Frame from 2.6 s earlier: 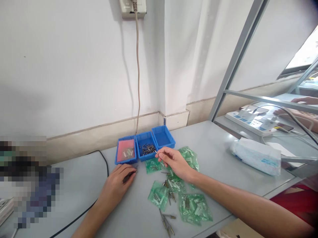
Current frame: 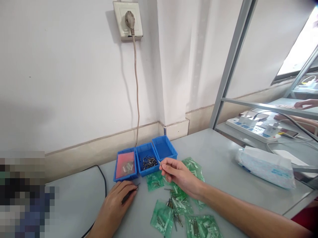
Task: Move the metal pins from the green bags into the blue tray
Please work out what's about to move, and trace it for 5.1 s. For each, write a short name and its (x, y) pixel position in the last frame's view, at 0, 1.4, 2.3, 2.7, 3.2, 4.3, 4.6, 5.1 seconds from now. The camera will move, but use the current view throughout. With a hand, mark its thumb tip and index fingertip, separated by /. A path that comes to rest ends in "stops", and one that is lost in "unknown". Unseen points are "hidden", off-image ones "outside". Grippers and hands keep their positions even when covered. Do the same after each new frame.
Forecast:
thin metal pin: (160, 163) (157, 173) (157, 169) (157, 177) (157, 170) (156, 175) (156, 177) (159, 168)
right hand: (162, 163)/(162, 170) (159, 171)/(161, 176) (159, 170)/(160, 172) (158, 176)/(159, 179) (160, 169)/(160, 176) (161, 173)/(157, 177) (160, 174)/(159, 177) (161, 167)/(162, 175)

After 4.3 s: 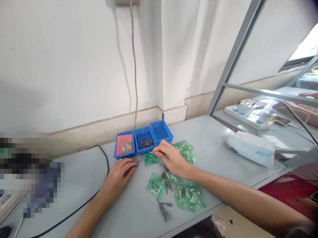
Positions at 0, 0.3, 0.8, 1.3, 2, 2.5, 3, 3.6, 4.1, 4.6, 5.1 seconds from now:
thin metal pin: (153, 153) (153, 155) (155, 147) (154, 149) (153, 152) (158, 154) (154, 155) (154, 146) (153, 156) (153, 151) (154, 148)
right hand: (157, 152)/(153, 154) (156, 152)/(155, 155) (157, 146)/(158, 153) (155, 150)/(157, 152) (155, 149)/(156, 157) (153, 158)/(155, 158) (152, 158)/(155, 157) (158, 148)/(157, 148) (155, 157)/(153, 156) (155, 151)/(155, 154) (155, 151)/(156, 154)

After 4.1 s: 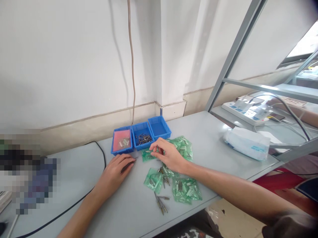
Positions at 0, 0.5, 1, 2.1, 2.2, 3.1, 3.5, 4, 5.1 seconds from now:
thin metal pin: (151, 151) (150, 146) (151, 144) (152, 140) (151, 139) (145, 162) (143, 162) hidden (149, 147)
thin metal pin: (136, 158) (136, 158) (136, 158) (139, 161) (140, 161) (141, 162) (141, 162) (142, 166) (140, 160)
left hand: (132, 165)/(135, 161) (132, 165)/(135, 161) (132, 165)/(135, 162) (134, 167)/(139, 163) (135, 167)/(139, 163) (135, 167)/(141, 165) (134, 167)/(140, 165) (135, 169)/(141, 171) (132, 162)/(134, 158)
right hand: (152, 153)/(151, 151) (152, 146)/(153, 150) (153, 147)/(154, 149) (157, 142)/(153, 145) (157, 143)/(151, 143) (148, 168)/(146, 169) (148, 167)/(146, 167) (148, 164)/(143, 162) (154, 150)/(149, 147)

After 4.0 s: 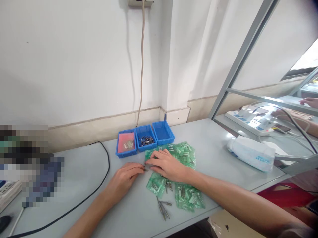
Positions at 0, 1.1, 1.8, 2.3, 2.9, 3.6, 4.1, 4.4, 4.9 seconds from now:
thin metal pin: (146, 169) (144, 162) stops
thin metal pin: hidden (132, 176) (130, 176) (134, 173) (133, 168) (134, 169) (134, 167) (133, 167) hidden
left hand: (139, 171)/(145, 174) (136, 165)/(138, 161) (135, 164)/(133, 165) (131, 167)/(136, 166) (130, 163)/(135, 164) (133, 166)/(138, 169) (138, 169)/(137, 169) (137, 168)/(134, 167) (135, 166)/(131, 166)
right hand: (152, 167)/(147, 165) (158, 153)/(153, 151) (158, 152)/(155, 152) stops

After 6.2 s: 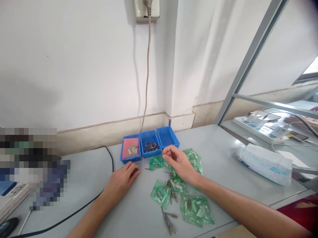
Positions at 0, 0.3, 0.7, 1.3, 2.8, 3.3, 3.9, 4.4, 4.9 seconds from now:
thin metal pin: (162, 153) (160, 156) (163, 150) (160, 154) (164, 150) (163, 152) (163, 153) (170, 151) (171, 151)
left hand: (138, 172)/(138, 172) (138, 172)/(138, 172) (138, 171)/(137, 172) (138, 171)/(133, 177) stops
right hand: (163, 155)/(164, 155) (161, 158)/(164, 158) (165, 151)/(162, 156) (162, 155)/(163, 157) (167, 150)/(165, 154) (165, 152)/(164, 157) (165, 152)/(164, 157) (165, 152)/(167, 156) (166, 149)/(167, 155)

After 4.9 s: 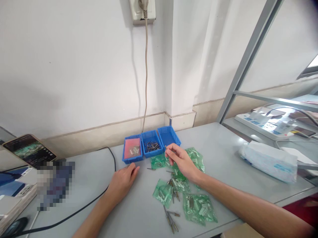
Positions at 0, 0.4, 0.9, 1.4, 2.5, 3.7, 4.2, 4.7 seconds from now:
thin metal pin: (171, 151) (168, 149) (167, 150) (166, 150) (161, 154) stops
thin metal pin: hidden (133, 178) (132, 176) (140, 170) (142, 168) hidden hidden hidden
left hand: (137, 168)/(133, 175) (134, 164)/(132, 173) (136, 163)/(130, 173) (140, 167)/(138, 169) (140, 171)/(144, 169) (135, 172)/(143, 169) (134, 172)/(140, 168) (135, 170)/(140, 167)
right hand: (167, 149)/(169, 155) (167, 149)/(169, 156) (166, 149)/(168, 156) (164, 152)/(167, 157) (163, 156)/(163, 159) (164, 154)/(163, 160) stops

